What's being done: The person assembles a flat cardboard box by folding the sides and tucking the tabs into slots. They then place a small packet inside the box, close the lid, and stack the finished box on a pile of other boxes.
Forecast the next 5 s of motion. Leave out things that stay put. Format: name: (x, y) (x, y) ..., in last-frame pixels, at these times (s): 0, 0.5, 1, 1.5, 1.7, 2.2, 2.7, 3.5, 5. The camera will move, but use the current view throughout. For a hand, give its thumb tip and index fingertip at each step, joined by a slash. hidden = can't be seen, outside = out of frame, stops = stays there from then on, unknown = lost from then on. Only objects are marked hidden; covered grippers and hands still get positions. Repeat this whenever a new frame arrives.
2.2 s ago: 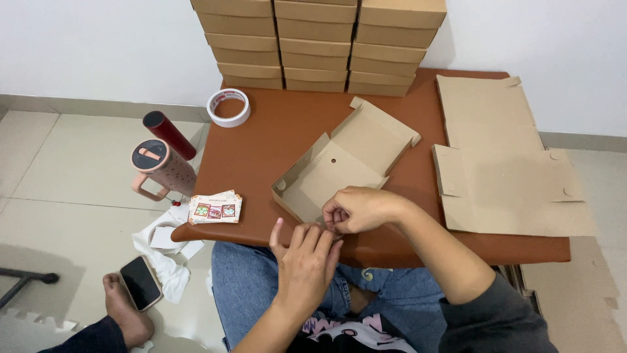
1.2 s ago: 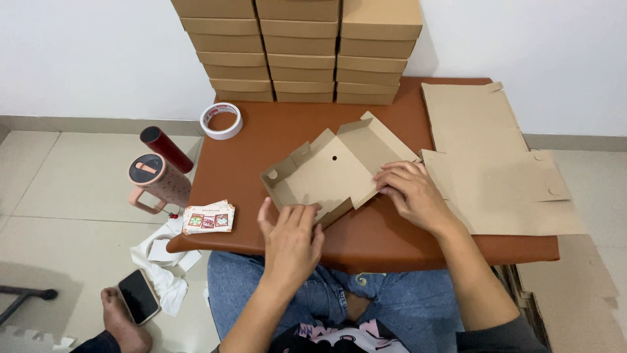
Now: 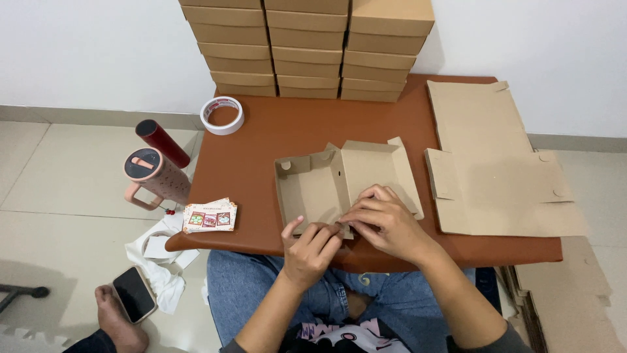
brown cardboard box with hinged lid: (347, 184) (343, 184) (341, 183) (338, 185) (337, 185) (336, 186) (335, 184) (332, 179) (337, 166)
left hand: (341, 231)/(337, 243) (334, 227)/(331, 243) (335, 225)/(333, 236) (336, 228)/(331, 243) (337, 231)/(334, 245) (343, 233)/(337, 245) (338, 230)/(336, 215) (330, 221)/(329, 218) (307, 188)/(305, 188)
right hand: (349, 220)/(344, 222) (345, 219)/(340, 222) (344, 216)/(340, 216) (341, 220)/(348, 221) (342, 221)/(347, 221) (345, 223)/(349, 224) (345, 214)/(341, 222) (341, 203)/(334, 206) (357, 219)/(341, 217)

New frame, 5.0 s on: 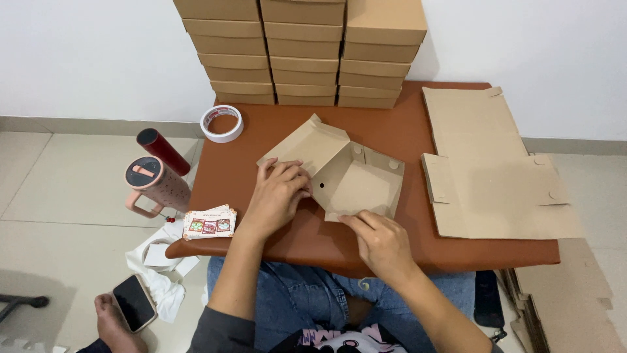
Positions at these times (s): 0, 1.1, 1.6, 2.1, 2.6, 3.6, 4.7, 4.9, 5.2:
brown cardboard box with hinged lid: (338, 173) (343, 180) (345, 181) (342, 179) (342, 175) (341, 181) stops
left hand: (309, 194)/(307, 194) (340, 204)/(339, 204) (342, 205)/(340, 205) (340, 202)/(337, 204) (329, 219)/(340, 204) (337, 211)/(338, 214) (325, 259)/(317, 252) (323, 256)/(321, 258) (320, 253)/(315, 256)
right hand: (358, 225)/(343, 223) (342, 223)/(344, 231) (345, 219)/(347, 226) (343, 216)/(345, 224) (349, 209)/(349, 216) (344, 212)/(338, 212) (339, 243)/(331, 245) (340, 239)/(333, 244) (336, 239)/(335, 241)

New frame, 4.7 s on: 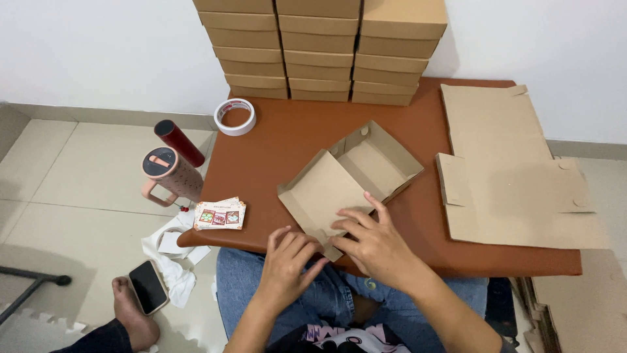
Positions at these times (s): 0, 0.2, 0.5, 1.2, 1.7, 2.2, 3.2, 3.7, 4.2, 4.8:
brown cardboard box with hinged lid: (350, 183) (349, 184) (346, 183) (356, 185) (355, 184) (355, 181) (360, 183) (359, 189) (360, 191) (395, 174)
left hand: (327, 257)/(319, 249) (325, 254)/(323, 255) (322, 250)/(317, 253) (321, 236)/(319, 233) (323, 232)/(320, 232) (326, 238)/(327, 233) (330, 241)/(324, 240) (343, 257)/(327, 235) (317, 247)/(329, 242) (414, 242)/(413, 230)
right hand: (342, 241)/(334, 243) (343, 238)/(336, 241) (339, 237)/(338, 239) (331, 248)/(333, 252) (328, 239)/(334, 246) (334, 242)/(333, 242) (334, 232)/(328, 228) (344, 248)/(339, 247) (412, 236)/(406, 244) (412, 247)/(413, 235)

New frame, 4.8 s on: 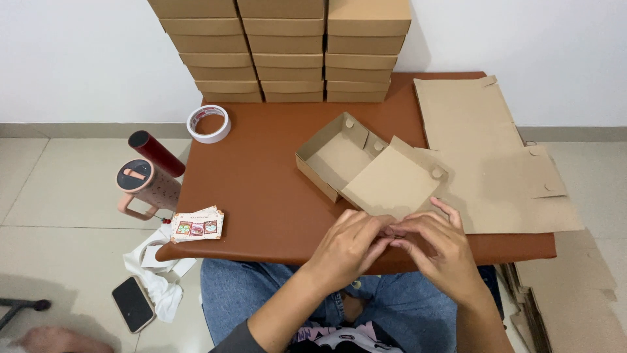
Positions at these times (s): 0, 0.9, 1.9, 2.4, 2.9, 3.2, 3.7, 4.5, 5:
brown cardboard box with hinged lid: (370, 172) (371, 178) (363, 180) (361, 178) (356, 176) (351, 173) (338, 172) (333, 183) (332, 181)
left hand: (393, 238)/(391, 226) (389, 236)/(389, 236) (392, 241)/(385, 248) (382, 238)/(394, 233) (378, 231)/(391, 223) (389, 227)/(390, 215) (328, 247)/(325, 243) (299, 243)/(304, 228) (191, 245)/(154, 215)
right hand: (392, 243)/(392, 232) (395, 237)/(398, 232) (396, 239)/(393, 242) (394, 243)/(382, 228) (393, 233)/(386, 231) (397, 228)/(391, 222) (411, 153)/(402, 143) (361, 242)/(361, 224) (199, 255)/(196, 201)

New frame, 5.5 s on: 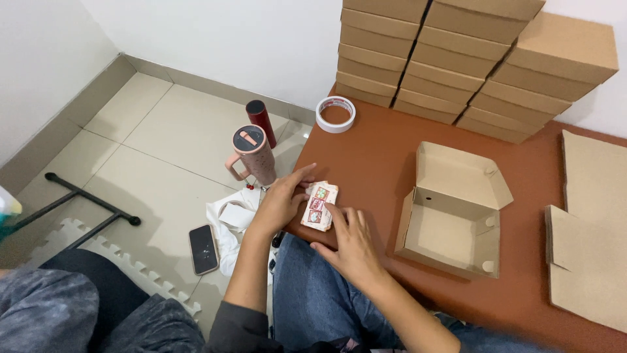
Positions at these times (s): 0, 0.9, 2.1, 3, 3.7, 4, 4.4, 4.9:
small printed card packet: (317, 207) (323, 204) (323, 200) (463, 234) (437, 232) (439, 230) stops
left hand: (309, 198)/(316, 167) (311, 219)/(310, 199) (324, 232)/(291, 198) (437, 228)/(429, 224) (413, 219)/(416, 215) (421, 225)/(424, 217) (434, 162)/(405, 150) (413, 177)/(411, 158)
right hand: (316, 248)/(326, 205) (319, 224)/(320, 213) (329, 205)/(326, 202) (494, 236)/(491, 233) (451, 249)/(457, 235) (451, 247)/(459, 231) (515, 185)/(520, 186) (509, 204)/(518, 178)

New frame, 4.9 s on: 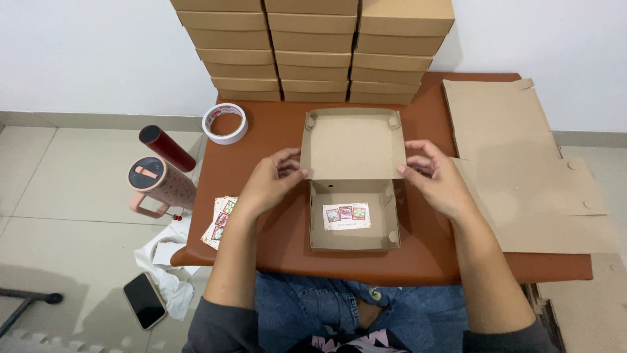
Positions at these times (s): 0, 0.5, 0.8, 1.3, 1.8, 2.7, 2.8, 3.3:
brown cardboard box with hinged lid: (354, 183) (358, 204) (361, 217) (359, 221) (357, 223) (359, 222) (360, 221) (403, 151)
left hand: (305, 173)/(303, 152) (298, 194)/(312, 175) (300, 204)/(320, 187) (318, 268)/(319, 230) (312, 256)/(316, 237) (325, 260)/(321, 245) (327, 258)/(320, 237) (358, 184)/(348, 145)
right hand: (402, 171)/(404, 144) (406, 186)/(403, 174) (402, 199)/(393, 190) (421, 256)/(401, 226) (409, 258)/(401, 238) (397, 259)/(402, 246) (393, 259)/(399, 244) (438, 195)/(446, 163)

